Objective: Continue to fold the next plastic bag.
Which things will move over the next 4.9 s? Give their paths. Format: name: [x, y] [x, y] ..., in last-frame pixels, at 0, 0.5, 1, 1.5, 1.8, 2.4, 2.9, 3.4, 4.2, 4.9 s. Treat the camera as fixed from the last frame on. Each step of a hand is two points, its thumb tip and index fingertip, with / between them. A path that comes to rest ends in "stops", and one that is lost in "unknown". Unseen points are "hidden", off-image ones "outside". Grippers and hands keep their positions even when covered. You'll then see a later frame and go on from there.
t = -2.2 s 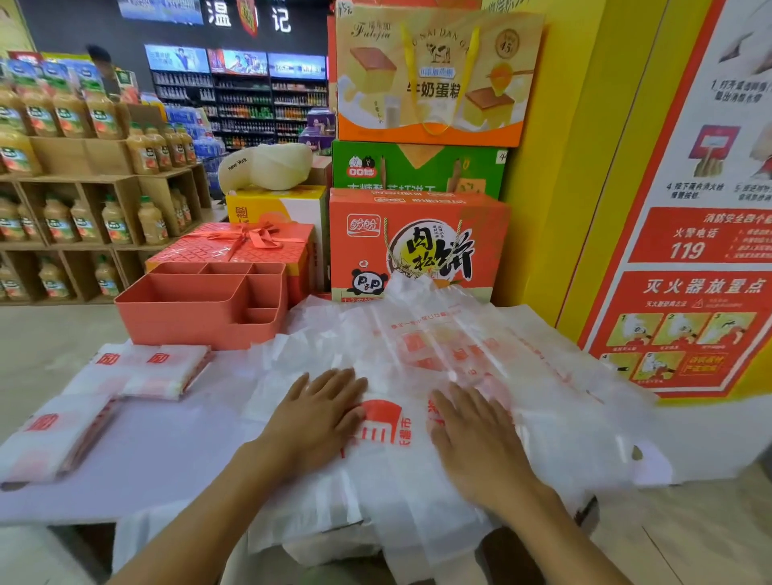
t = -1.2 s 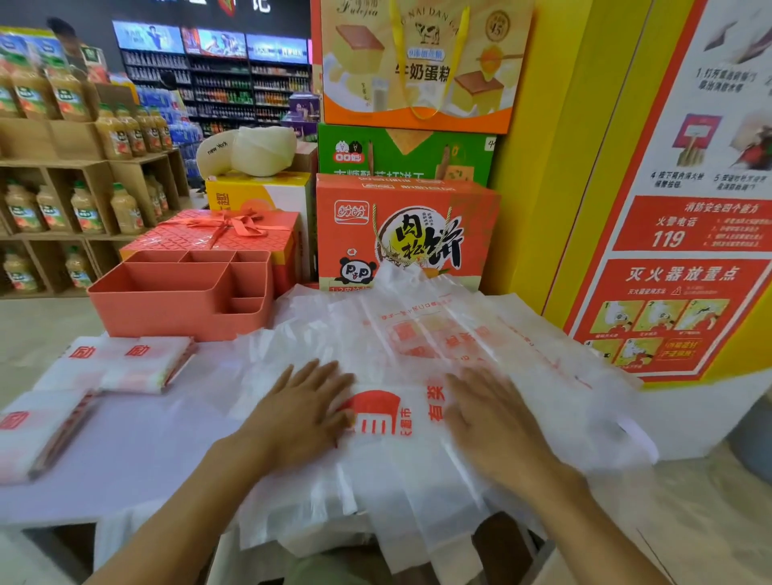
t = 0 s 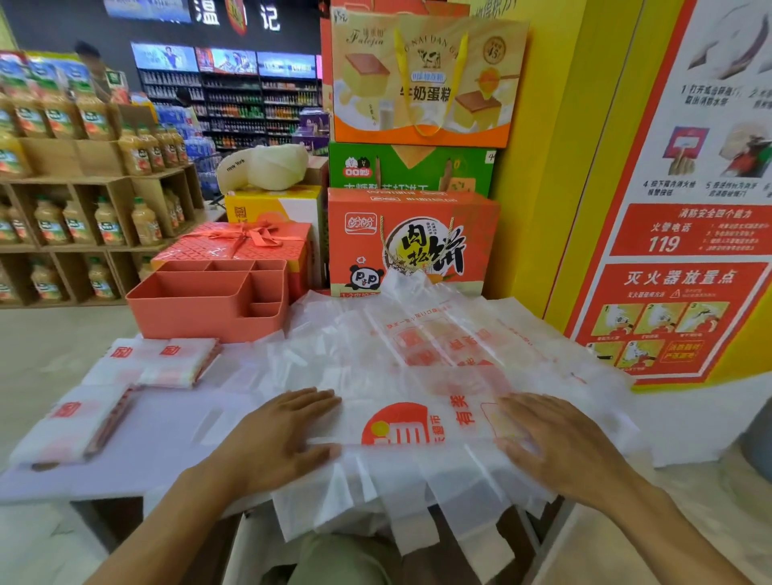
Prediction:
white plastic bag with red print: [420, 422] [420, 395] [427, 391] [419, 391] [416, 397] [392, 390] [407, 372] [400, 377] stops
left hand: [338, 445]/[338, 392] [323, 384]/[308, 397] [396, 389]/[389, 369] [395, 399]/[397, 365] [361, 409]/[360, 368] [342, 410]/[342, 374] [271, 384]/[297, 368] [274, 389]/[288, 375] [323, 399]/[314, 362] [291, 399]/[295, 370]
right hand: [499, 436]/[495, 397] [525, 385]/[514, 365] [472, 378]/[466, 360] [442, 395]/[440, 364] [484, 402]/[483, 367] [399, 408]/[399, 366] [420, 385]/[418, 356] [408, 388]/[410, 357] [414, 380]/[417, 358] [422, 391]/[421, 362]

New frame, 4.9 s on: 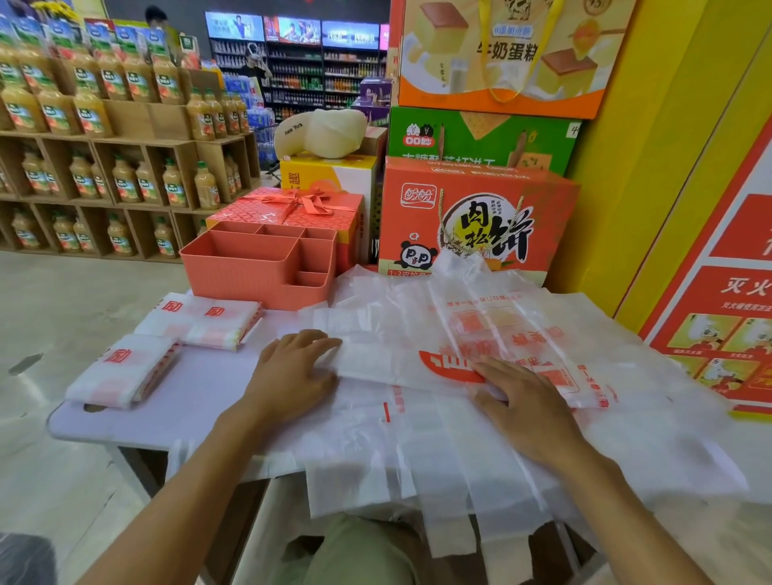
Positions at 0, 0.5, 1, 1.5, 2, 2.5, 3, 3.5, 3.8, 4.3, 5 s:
white plastic bag with red print: [451, 368] [451, 366] [452, 367] [450, 368] [440, 372] [431, 376] [447, 380] [447, 381] [446, 382] [454, 383] [454, 385]
left hand: [330, 374]/[336, 345] [285, 345]/[308, 330] [330, 364]/[334, 329] [296, 377]/[323, 329] [290, 373]/[303, 334] [270, 358]/[302, 315] [354, 371]/[378, 364] [344, 372]/[360, 375] [352, 390]/[370, 379] [347, 420]/[373, 386] [355, 414]/[377, 383]
right hand: [474, 385]/[473, 354] [473, 387]/[475, 356] [472, 389]/[475, 355] [470, 389]/[473, 357] [464, 400]/[465, 363] [461, 411]/[455, 368] [462, 409]/[457, 367] [460, 406]/[458, 367] [458, 407]/[458, 365] [473, 405]/[469, 364] [461, 410]/[464, 365]

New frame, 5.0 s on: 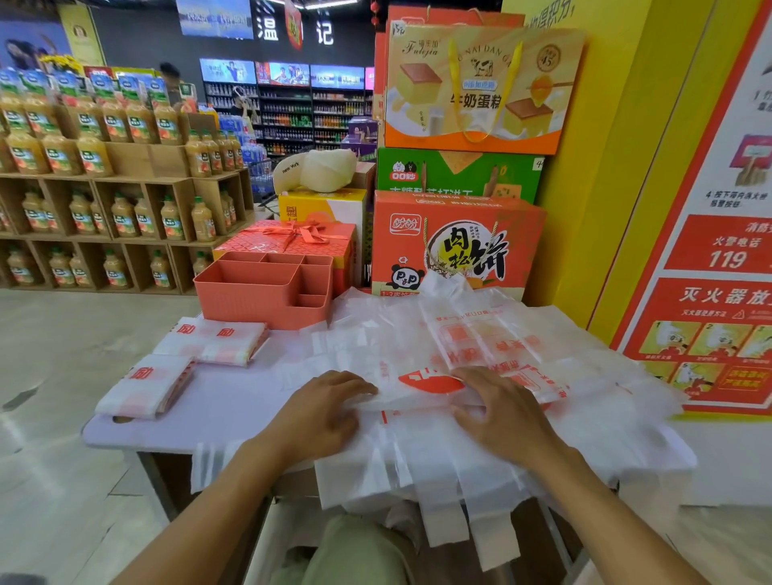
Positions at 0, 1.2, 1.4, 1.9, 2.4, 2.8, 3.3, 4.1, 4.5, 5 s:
white plastic bag with red print: [442, 386] [445, 274] [417, 324] [407, 368] [406, 363] [406, 363] [407, 353] [412, 364] [415, 374] [414, 376]
left hand: [356, 415]/[375, 388] [381, 345]/[412, 330] [395, 413]/[412, 400] [390, 445]/[410, 405] [387, 428]/[403, 398] [384, 409]/[400, 399] [390, 391]/[375, 407] [390, 393]/[397, 361] [372, 397]/[399, 371] [385, 391]/[399, 375]
right hand: [449, 408]/[450, 369] [471, 286]/[450, 257] [442, 333]/[415, 310] [416, 353]/[414, 327] [448, 423]/[425, 389] [436, 426]/[424, 392] [430, 395]/[432, 409] [429, 398]/[426, 352] [445, 390]/[425, 378] [435, 409]/[426, 383]

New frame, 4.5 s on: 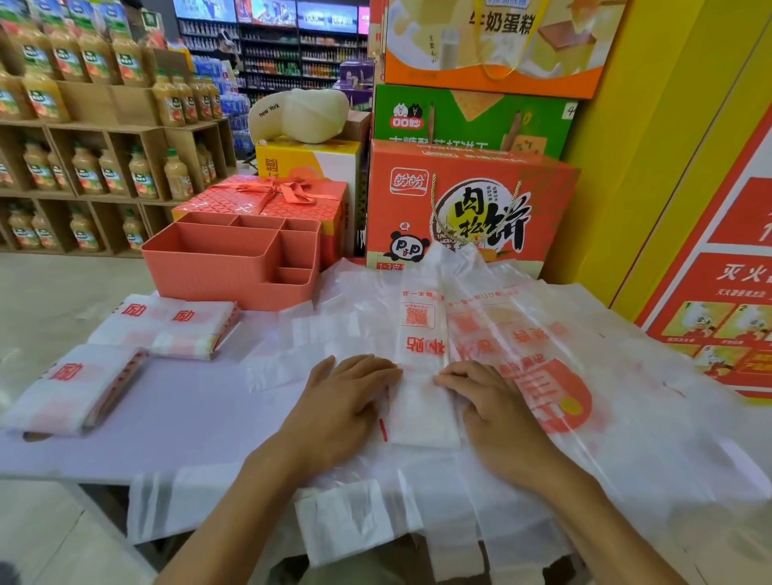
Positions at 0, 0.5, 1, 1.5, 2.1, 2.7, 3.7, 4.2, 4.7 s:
white plastic bag with red print: [422, 372] [421, 375] [419, 378] [422, 377] [417, 381] [415, 396] [415, 412] [420, 380] [416, 387]
left hand: [369, 402]/[402, 369] [385, 396]/[402, 372] [401, 417]/[408, 388] [394, 393]/[396, 405] [396, 400]/[374, 416] [391, 400]/[404, 354] [373, 422]/[403, 393] [400, 399]/[395, 409] [394, 396]/[381, 328]
right hand: [459, 392]/[433, 376] [446, 415]/[435, 383] [438, 407]/[425, 386] [441, 402]/[443, 407] [436, 403]/[462, 415] [439, 400]/[432, 353] [433, 431]/[430, 385] [441, 407]/[438, 378] [439, 409]/[441, 352]

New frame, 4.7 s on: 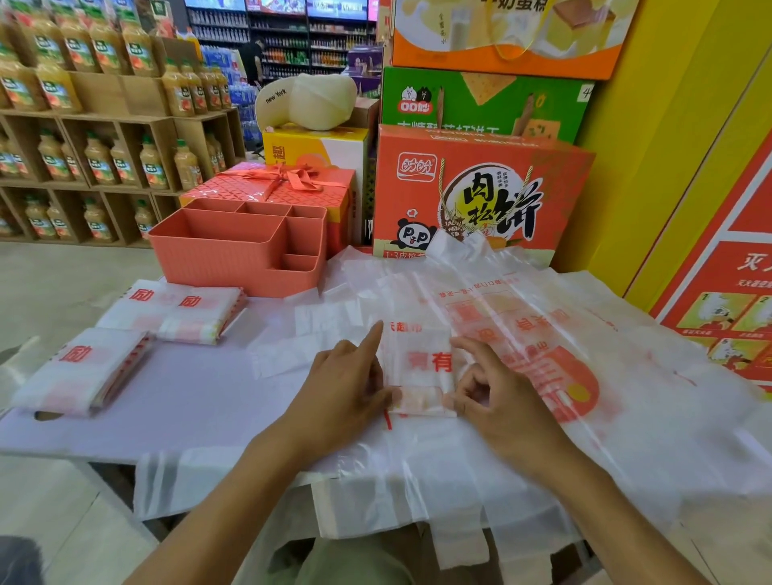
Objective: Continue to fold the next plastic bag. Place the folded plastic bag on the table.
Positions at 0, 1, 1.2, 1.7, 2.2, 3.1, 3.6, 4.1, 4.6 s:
white plastic bag with red print: [421, 374] [419, 377] [420, 378] [422, 378] [383, 383] [174, 376] [161, 379] [157, 375] [150, 378]
white plastic bag with red print: [537, 357] [537, 357] [537, 357] [537, 357] [537, 357] [537, 357] [537, 357] [537, 357] [558, 361]
left hand: [398, 383]/[386, 314] [394, 392]/[403, 336] [395, 392]/[403, 337] [401, 386]/[413, 350] [404, 405]/[388, 353] [189, 409]/[179, 368] [173, 408]/[166, 369] [194, 404]/[195, 353] [390, 413]/[378, 356]
right hand: [444, 397]/[447, 339] [441, 385]/[435, 338] [440, 387]/[436, 339] [469, 379]/[464, 343] [469, 382]/[462, 349] [357, 407]/[367, 353] [360, 408]/[369, 355] [392, 379]/[394, 350] [507, 406]/[526, 357]

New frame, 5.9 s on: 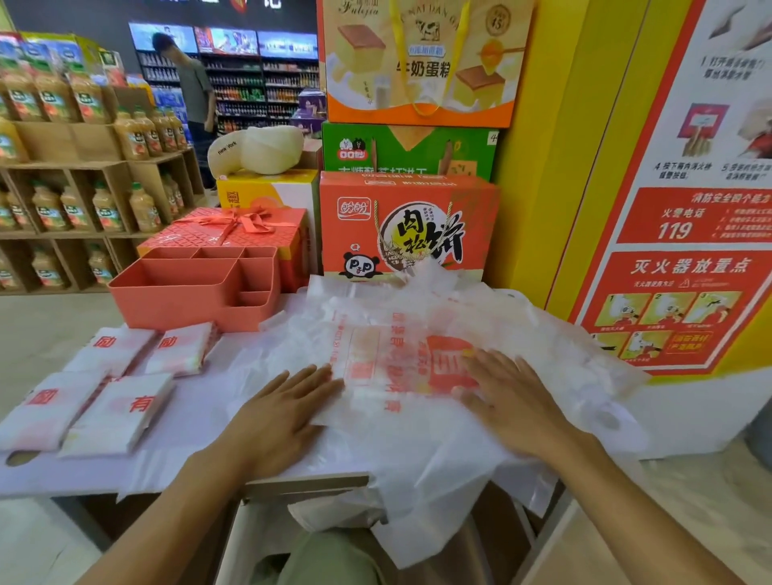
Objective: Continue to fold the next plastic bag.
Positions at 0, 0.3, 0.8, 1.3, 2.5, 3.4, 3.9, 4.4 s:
white plastic bag with red print: [420, 364] [412, 369] [408, 380] [410, 378] [404, 386] [397, 387] [396, 393] [399, 395]
left hand: [321, 418]/[340, 373] [314, 431]/[335, 392] [282, 387]/[286, 394] [273, 402]/[291, 359] [294, 413]/[315, 395] [345, 374]/[350, 349] [338, 392]/[342, 355] [332, 405]/[327, 354]
right hand: [459, 387]/[460, 351] [458, 437]/[452, 372] [528, 406]/[514, 414] [586, 405]/[581, 379] [494, 412]/[473, 404] [423, 373]/[422, 352] [453, 385]/[450, 353] [473, 404]/[485, 353]

